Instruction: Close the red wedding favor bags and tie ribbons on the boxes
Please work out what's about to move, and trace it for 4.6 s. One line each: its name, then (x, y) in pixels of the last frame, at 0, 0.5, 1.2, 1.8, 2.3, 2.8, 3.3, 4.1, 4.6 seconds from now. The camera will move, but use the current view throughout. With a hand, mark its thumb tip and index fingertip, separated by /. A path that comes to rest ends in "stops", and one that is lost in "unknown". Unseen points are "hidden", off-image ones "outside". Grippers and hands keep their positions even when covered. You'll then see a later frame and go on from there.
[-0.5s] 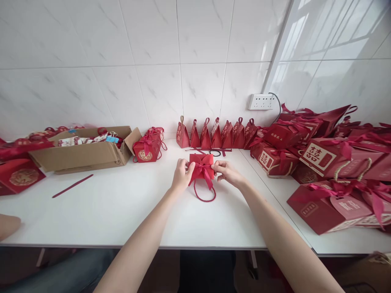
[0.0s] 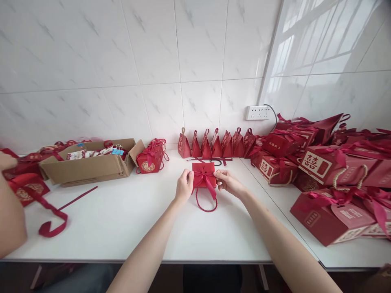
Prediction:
small red favor box with bow and cord handle: (203, 176) (205, 176) (166, 164) (144, 169) (138, 173) stops
red ribboned gift box with double-happiness label: (331, 167) (331, 167) (331, 167) (331, 167) (331, 167) (331, 167) (327, 165) (229, 163) (201, 170)
left hand: (192, 171)/(189, 180) (197, 174)/(192, 171) (175, 167)/(154, 161) (155, 173)/(132, 167) (154, 174)/(126, 170) (181, 173)/(182, 163) (186, 177)/(190, 171) (201, 182)/(201, 173) (200, 177)/(193, 165)
right hand: (212, 173)/(218, 180) (215, 172)/(220, 178) (219, 167)/(220, 173) (211, 175)/(212, 180) (208, 177)/(209, 184) (220, 171)/(218, 174) (325, 158)/(357, 153) (227, 172)/(242, 152) (203, 184)/(214, 165)

